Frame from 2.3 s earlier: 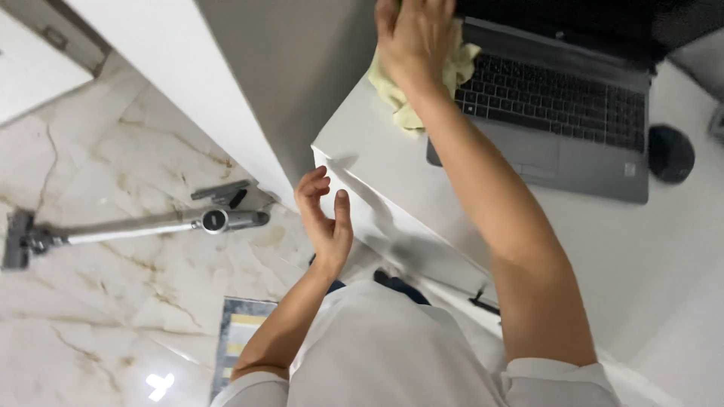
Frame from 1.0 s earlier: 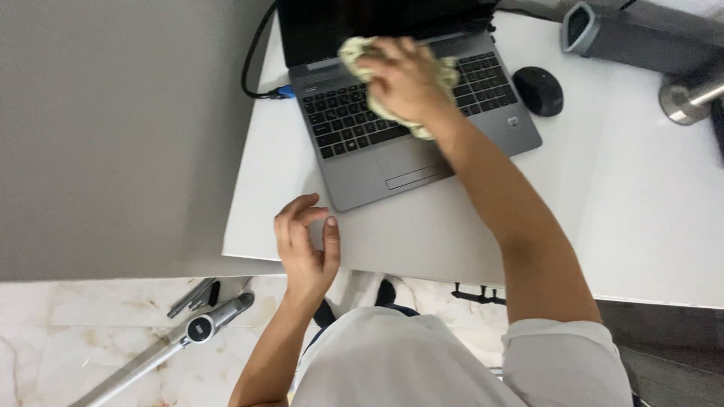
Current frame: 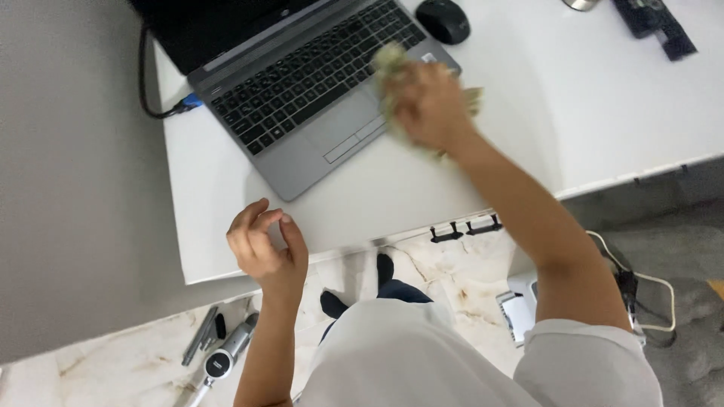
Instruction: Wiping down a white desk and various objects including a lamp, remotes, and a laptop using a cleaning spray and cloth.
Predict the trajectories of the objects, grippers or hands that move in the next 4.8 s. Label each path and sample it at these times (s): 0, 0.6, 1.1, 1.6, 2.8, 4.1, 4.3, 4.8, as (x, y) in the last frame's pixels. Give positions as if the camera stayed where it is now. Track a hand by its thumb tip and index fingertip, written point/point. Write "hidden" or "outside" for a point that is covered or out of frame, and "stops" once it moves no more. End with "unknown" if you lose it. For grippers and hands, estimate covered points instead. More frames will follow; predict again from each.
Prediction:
pale green cloth: (421, 102) (519, 84) outside outside outside outside outside (421, 12)
gray HP laptop: (305, 79) (305, 79) (305, 79) outside (395, 0) stops
left hand: (281, 215)/(279, 213) (392, 114)/(402, 92) outside outside (421, 60)/(430, 37) (365, 105)/(340, 80) (351, 103)/(324, 80) (293, 96)/(259, 96)
right hand: (398, 109)/(387, 84) (485, 82)/(484, 61) outside outside outside outside outside (370, 81)/(346, 61)

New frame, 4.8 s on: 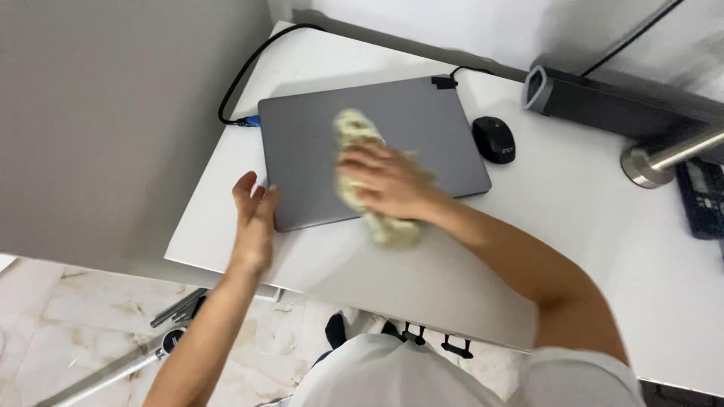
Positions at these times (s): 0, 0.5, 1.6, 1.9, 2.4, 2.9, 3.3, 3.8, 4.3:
pale green cloth: (377, 179) (497, 205) (376, 186) (366, 166) (366, 166) (399, 134) (356, 113) (315, 203) (416, 235)
gray HP laptop: (371, 151) (382, 142) (407, 8) (413, 12) (338, 14) (388, 1) (394, 19) (408, 25) (383, 76)
long gray plastic hinge cover strip: hidden hidden (382, 99) (387, 105) (505, 180) (505, 228) stops
left hand: (273, 189)/(252, 175) (301, 156)/(296, 170) outside/(306, 6) (293, 0)/(313, 8) outside (253, 2)/(268, 7) (256, 23)/(286, 33) (271, 23)/(293, 33) (275, 74)/(287, 81)
right hand: (357, 193)/(342, 169) (436, 207)/(446, 169) (387, 151)/(403, 130) (401, 109)/(398, 101) (520, 198)/(528, 191) (391, 146)/(419, 116) (347, 112)/(359, 85) (311, 192)/(298, 171) (397, 247)/(396, 207)

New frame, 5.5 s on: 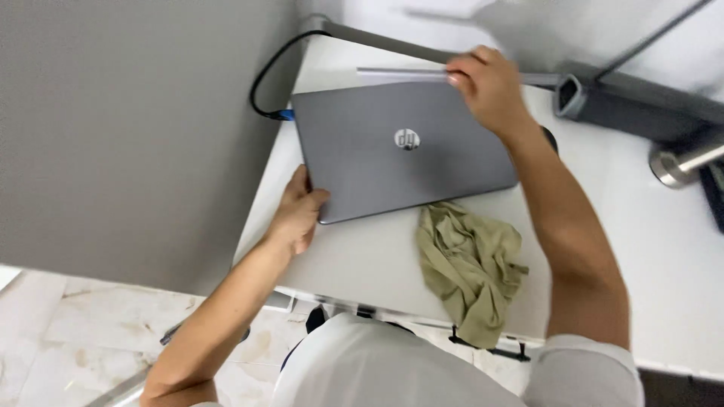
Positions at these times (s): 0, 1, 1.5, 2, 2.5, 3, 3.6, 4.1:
gray HP laptop: (405, 145) (401, 121) (401, 121) (401, 121) (381, 118) (382, 124) (375, 123) (372, 111)
long gray plastic hinge cover strip: (452, 76) (357, 66) (355, 64) (352, 71) (345, 59) (356, 55) stops
left hand: (325, 191)/(312, 164) (366, 197)/(338, 142) (287, 106)/(289, 99) (292, 100)/(291, 99) (295, 67)/(300, 68) (294, 55)/(299, 51) (298, 72)/(305, 69) (306, 76)/(315, 73)
right hand: (448, 76)/(450, 68) (367, 62)/(358, 67) (361, 66)/(352, 67) (357, 68)/(349, 68) (392, 43)/(399, 42) (427, 47)/(453, 40) (430, 56)/(444, 49) (430, 49)/(442, 43)

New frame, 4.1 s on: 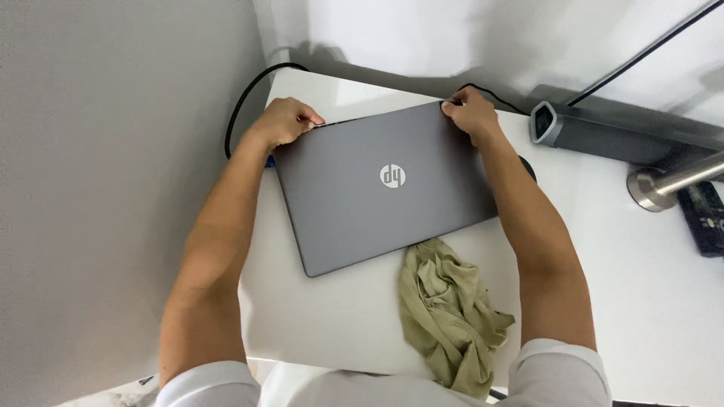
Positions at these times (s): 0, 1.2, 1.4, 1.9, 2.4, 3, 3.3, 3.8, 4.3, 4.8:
pale green cloth: (452, 314) (452, 314) (452, 314) (452, 314) (503, 292) (478, 144) (399, 162) (466, 214) (529, 190) (494, 97)
black computer mouse: (528, 170) (500, 172) (504, 169) (441, 186) (443, 179) (392, 122) (399, 96) (426, 143) (425, 134) (415, 152)
left hand: (311, 127)/(321, 123) (370, 186)/(377, 159) (403, 268)/(429, 225) (396, 242)/(406, 230) (452, 177)/(468, 176) (382, 121)/(422, 97) (379, 105)/(430, 71) (408, 137)/(449, 120) (454, 161)/(477, 149) (474, 63)/(482, 46)
right hand: (444, 106)/(455, 99) (495, 184)/(519, 153) (493, 183)/(525, 165) (431, 231)/(472, 191) (486, 265)/(481, 244) (467, 119)/(474, 98) (353, 131)/(354, 125) (445, 225)/(434, 204) (502, 179)/(494, 160) (465, 76)/(463, 66)

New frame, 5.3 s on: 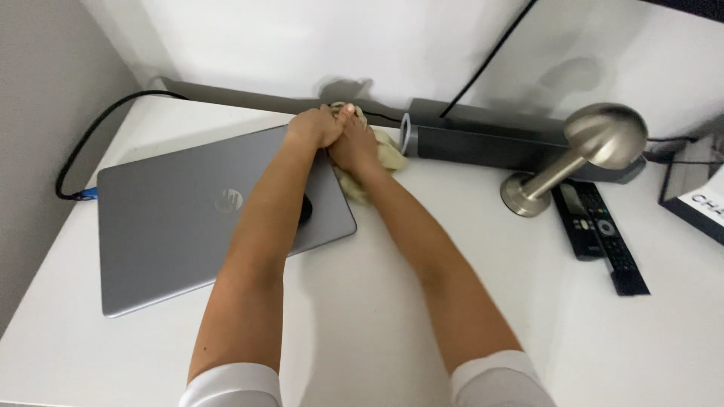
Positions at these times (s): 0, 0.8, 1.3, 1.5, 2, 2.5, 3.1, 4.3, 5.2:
pale green cloth: (368, 153) (363, 165) (501, 319) (518, 360) outside (495, 402) (459, 377) (435, 396) outside
left hand: (351, 108)/(324, 114) (335, 117)/(319, 118) (347, 271)/(342, 221) (336, 345)/(338, 279) outside/(406, 380) outside/(365, 386) outside/(371, 368) outside/(360, 394) outside
right hand: (326, 132)/(332, 112) (328, 143)/(334, 125) (473, 302)/(473, 293) (497, 352)/(500, 335) outside outside (431, 399)/(424, 381) outside outside

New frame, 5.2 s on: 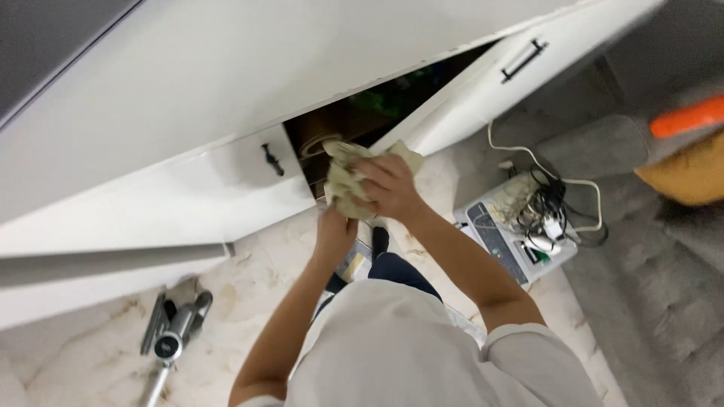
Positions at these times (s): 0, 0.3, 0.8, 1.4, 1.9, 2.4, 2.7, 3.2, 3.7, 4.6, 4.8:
pale green cloth: (362, 175) (452, 102) (464, 69) (394, 135) (398, 168) (352, 170) (332, 174) (353, 189) (354, 187) (288, 170) (206, 183)
white cabinet door with black handle: (436, 119) (408, 140) (438, 113) (457, 109) (433, 127) stops
white cabinet door with black handle: (181, 206) (181, 206) (181, 206) (181, 206) (181, 206) (211, 204) (211, 207) (207, 214) (205, 212) (224, 228) (234, 235)
left hand: (354, 215)/(355, 205) (362, 220)/(361, 207) (372, 202)/(372, 197) (364, 166)/(360, 158) (327, 151)/(288, 146) (350, 212)/(314, 197) (341, 207)/(316, 197) (352, 210)/(319, 200) (354, 211)/(323, 199) (367, 215)/(327, 197) (372, 223)/(340, 210)
right hand: (351, 189)/(363, 179) (454, 93)/(452, 86) (469, 63)/(476, 57) (398, 128)/(400, 126) (400, 142)/(400, 141) (303, 197)/(292, 178) (306, 188)/(295, 166) (318, 203)/(321, 182) (327, 198)/(319, 181) (262, 204)/(248, 196) (173, 214)/(155, 206)

